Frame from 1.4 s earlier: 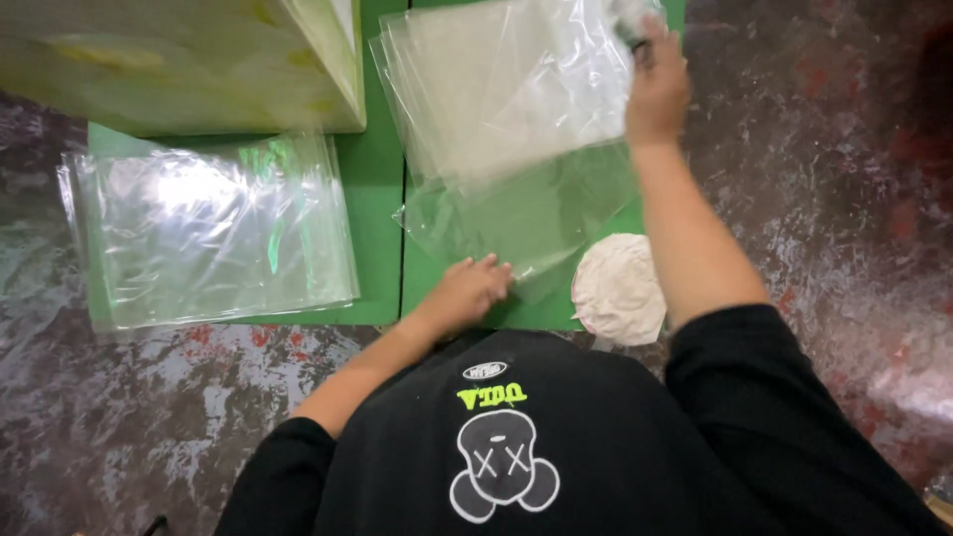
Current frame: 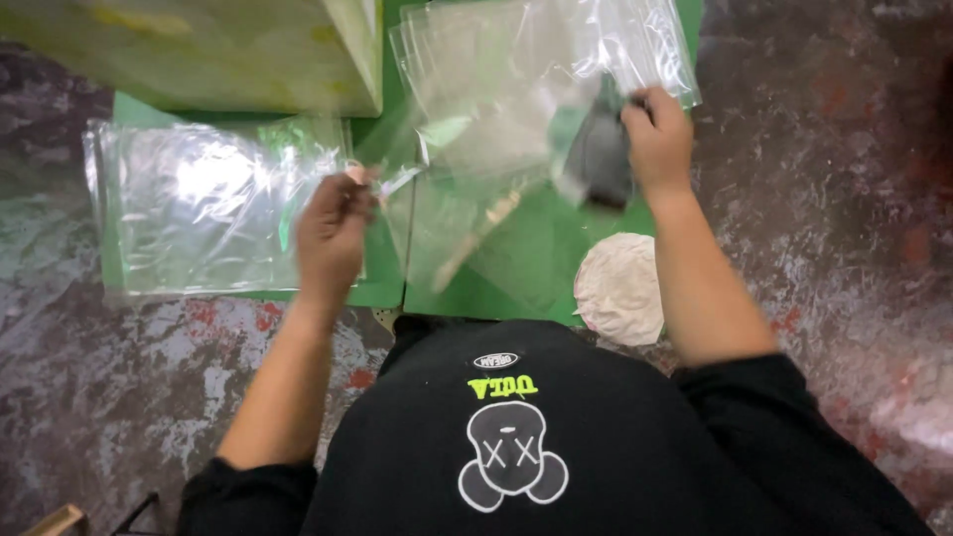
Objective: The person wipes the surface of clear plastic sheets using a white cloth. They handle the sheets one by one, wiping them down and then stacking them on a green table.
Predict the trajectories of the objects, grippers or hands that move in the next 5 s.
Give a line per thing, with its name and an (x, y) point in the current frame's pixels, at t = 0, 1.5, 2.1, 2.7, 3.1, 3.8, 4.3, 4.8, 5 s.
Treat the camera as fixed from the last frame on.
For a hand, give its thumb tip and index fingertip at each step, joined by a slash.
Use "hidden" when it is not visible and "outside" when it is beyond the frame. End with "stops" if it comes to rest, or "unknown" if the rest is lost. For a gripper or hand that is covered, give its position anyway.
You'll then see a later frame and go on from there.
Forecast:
round white and grey patchwork cloth: (593, 149) (453, 259) (498, 253) (458, 182) (555, 63) (633, 68) (625, 73) (544, 127) (547, 155)
clear plastic sheet: (476, 208) (247, 236) (209, 172) stops
clear plastic sheet: hidden (543, 197) (543, 197) (523, 175) (525, 187) (485, 191) (472, 133) (498, 225) (499, 225)
left hand: (371, 203)/(375, 188) (185, 298)/(205, 290) (398, 310)/(414, 270) (474, 296)/(486, 256) (471, 299)/(485, 255) (453, 274)/(463, 262) (424, 199)/(432, 196) (433, 227)/(438, 226) (431, 227)/(435, 226)
right hand: (628, 116)/(621, 104) (424, 238)/(457, 228) (482, 286)/(487, 245) (479, 213)/(456, 192) (561, 94)/(538, 67) (636, 90)/(660, 43) (622, 116)/(623, 65) (558, 159)/(537, 140) (564, 196)/(542, 174)

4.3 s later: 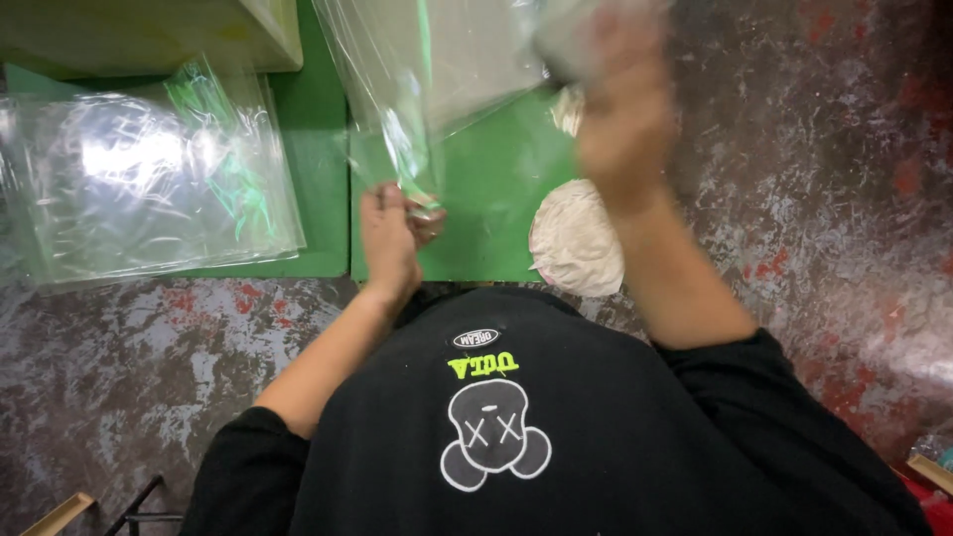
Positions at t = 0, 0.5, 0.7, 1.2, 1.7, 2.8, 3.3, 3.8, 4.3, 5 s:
round white and grey patchwork cloth: (584, 37) (512, 99) (518, 129) (538, 163) (361, 217) (327, 174) (489, 120) (516, 153) (546, 121) (423, 113)
clear plastic sheet: (424, 119) (470, 210) (470, 210) (423, 211) (84, 242) (124, 223) (79, 189) stops
clear plastic sheet: hidden hidden hidden hidden hidden hidden hidden (429, 33) (433, 144) (451, 171)
left hand: (391, 189)/(400, 185) (408, 216)/(413, 213) (405, 216)/(410, 214) (343, 234)/(352, 219) (91, 236)/(100, 234) (163, 203)/(90, 174) (290, 210)/(288, 187) (441, 138)/(453, 102) (441, 239)/(451, 228) (442, 289)/(466, 263)
right hand: (586, 84)/(579, 29) (530, 132)/(506, 114) (540, 169)/(514, 148) (562, 177)/(554, 152) (400, 218)/(375, 201) (359, 180)/(348, 160) (525, 131)/(516, 103) (549, 165)/(549, 151) (538, 167)/(547, 119) (431, 166)/(415, 152)

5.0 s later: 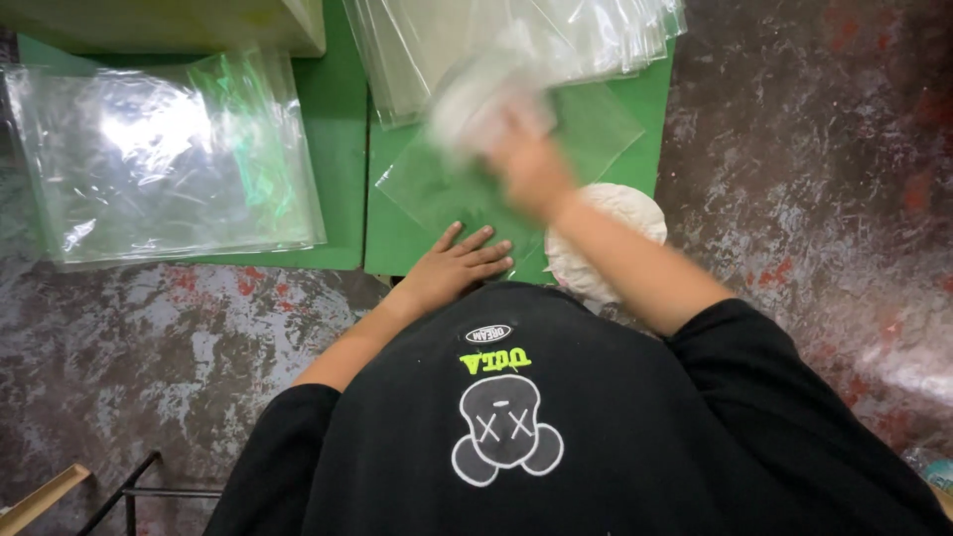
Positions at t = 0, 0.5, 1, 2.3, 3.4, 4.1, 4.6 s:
round white and grey patchwork cloth: (488, 104) (590, 21) (442, 124) (389, 236) (535, 143) (495, 195) (550, 142)
clear plastic sheet: (509, 167) (472, 179) (469, 138) (125, 162) (42, 156) stops
clear plastic sheet: hidden hidden hidden hidden hidden outside (390, 43)
left hand: (484, 285)/(510, 261) (451, 261)/(464, 256) (354, 179)/(359, 178) (64, 185)/(59, 166) (311, 168)/(319, 143) (402, 78)/(386, 26) (377, 134)/(377, 132)
right hand: (490, 160)/(473, 144) (605, 66)/(602, 4) (486, 174)/(435, 154) (368, 187)/(356, 178) (587, 104)/(563, 101) (522, 177)/(524, 162) (590, 138)/(597, 120)

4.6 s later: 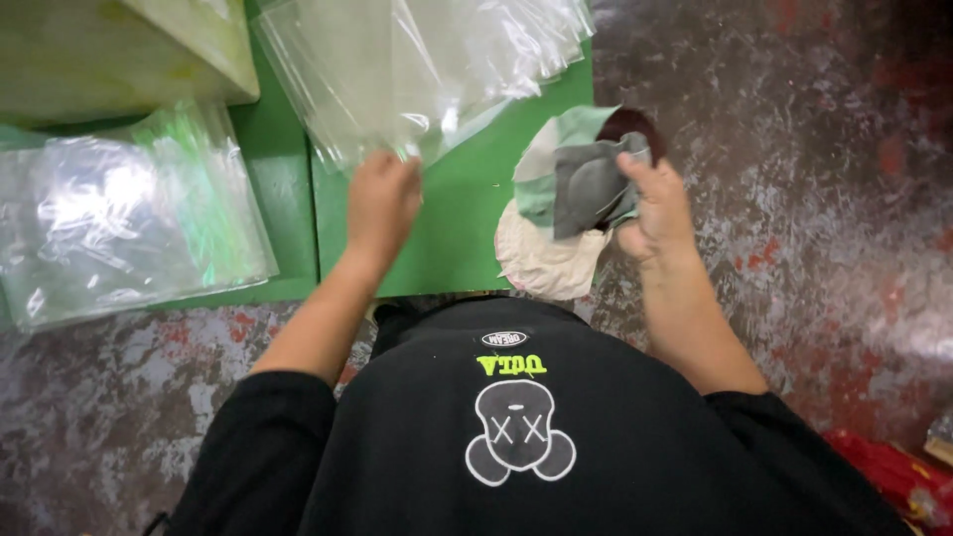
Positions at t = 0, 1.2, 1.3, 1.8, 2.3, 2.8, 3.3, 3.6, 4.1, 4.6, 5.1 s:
round white and grey patchwork cloth: (584, 170) (537, 237) (588, 182) (526, 179) (532, 159) (561, 169) (512, 241) (439, 267) (405, 277) (503, 242) (546, 165)
clear plastic sheet: (424, 97) (521, 219) (522, 221) (533, 238) (501, 205) (505, 227) (381, 220) (242, 196) (257, 219) (151, 184) (151, 184)
left hand: (417, 179)/(417, 178) (456, 292)/(472, 270) (455, 290)/(470, 270) (463, 291)/(478, 277) (414, 223)/(415, 217) (421, 241)/(421, 222) (267, 248)/(274, 232) (101, 234)/(88, 210) (143, 195)/(117, 184) (110, 193)/(77, 141) (479, 127)/(470, 77)
right hand: (623, 162)/(627, 145) (558, 245)/(551, 233) (599, 212)/(589, 187) (546, 190)/(544, 159) (554, 179)/(539, 158) (603, 184)/(577, 181) (483, 211)/(476, 182) (404, 234)/(406, 227) (368, 249)/(386, 242) (507, 171)/(504, 179) (579, 152)/(572, 139)

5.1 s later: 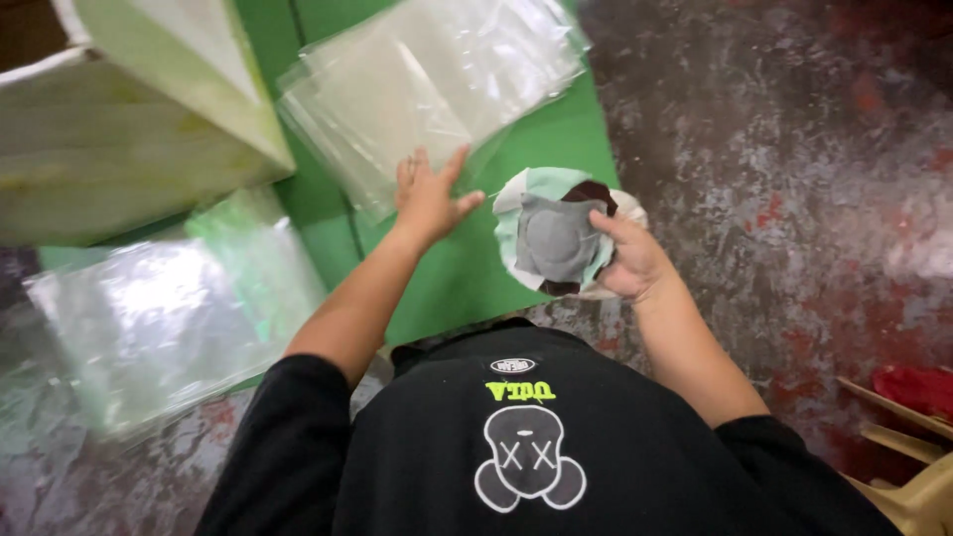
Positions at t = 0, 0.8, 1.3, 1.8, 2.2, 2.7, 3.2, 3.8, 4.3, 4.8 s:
round white and grey patchwork cloth: (555, 231) (441, 224) (524, 134) (499, 199) (677, 149) (433, 284) (459, 244) (520, 334) (369, 371) (375, 357)
clear plastic sheet: (439, 97) (494, 221) (476, 249) (458, 231) (458, 229) (463, 216) (465, 245) (321, 329) (219, 348) (249, 327)
left hand: (480, 199)/(462, 152) (433, 283)/(408, 262) (427, 298)/(402, 264) (389, 297)/(373, 241) (406, 311)/(454, 295) (466, 346)/(497, 323) (462, 349)/(491, 330) (170, 380)/(155, 360) (93, 377)/(90, 341) (164, 342)/(135, 318)
right hand: (587, 214)/(577, 201) (485, 268)/(447, 258) (533, 161)/(521, 130) (532, 208)/(517, 200) (690, 154)/(712, 128) (476, 299)/(436, 304) (492, 243)/(464, 235) (515, 294)/(469, 241) (346, 323)/(348, 327) (368, 321)/(354, 309)

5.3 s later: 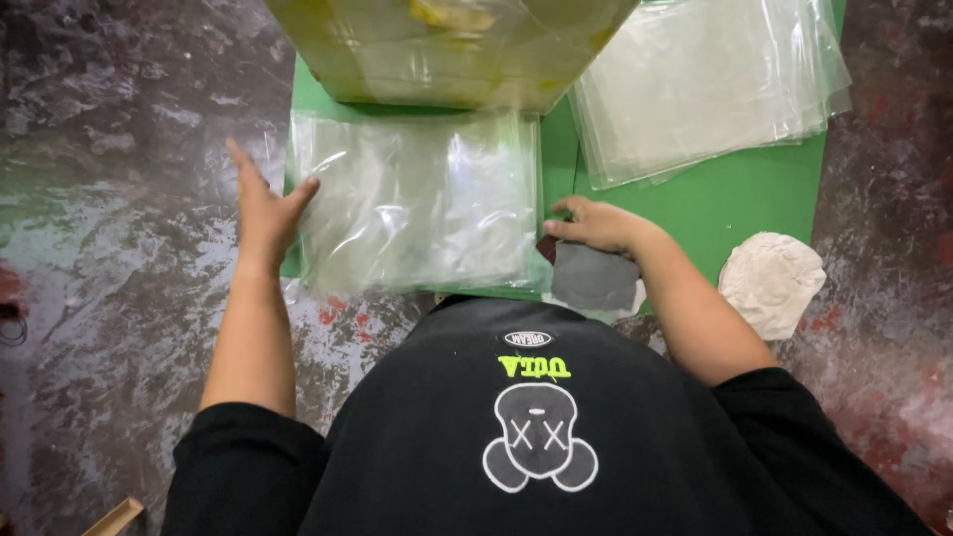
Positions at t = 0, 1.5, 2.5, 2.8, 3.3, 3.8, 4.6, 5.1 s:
round white and grey patchwork cloth: (591, 275) (772, 213) (723, 191) stops
clear plastic sheet: (414, 201) (384, 190) hidden hidden hidden hidden hidden hidden
stack of clear plastic sheets: (414, 201) (414, 201) (433, 159) (448, 162) (457, 172) stops
left hand: (316, 184)/(235, 142) (593, 176)/(593, 104) (542, 217)/(518, 165) (386, 168)/(314, 135) (396, 227)/(374, 157) (339, 161)/(294, 150) (356, 175)/(328, 119) (368, 172)/(314, 132)
right hand: (541, 227)/(555, 211) (809, 193)/(781, 197) (519, 169)/(535, 143) (538, 166)/(544, 141) (542, 174)/(547, 157) (522, 180)/(544, 152) (527, 180)/(550, 169) (550, 164)/(562, 162)

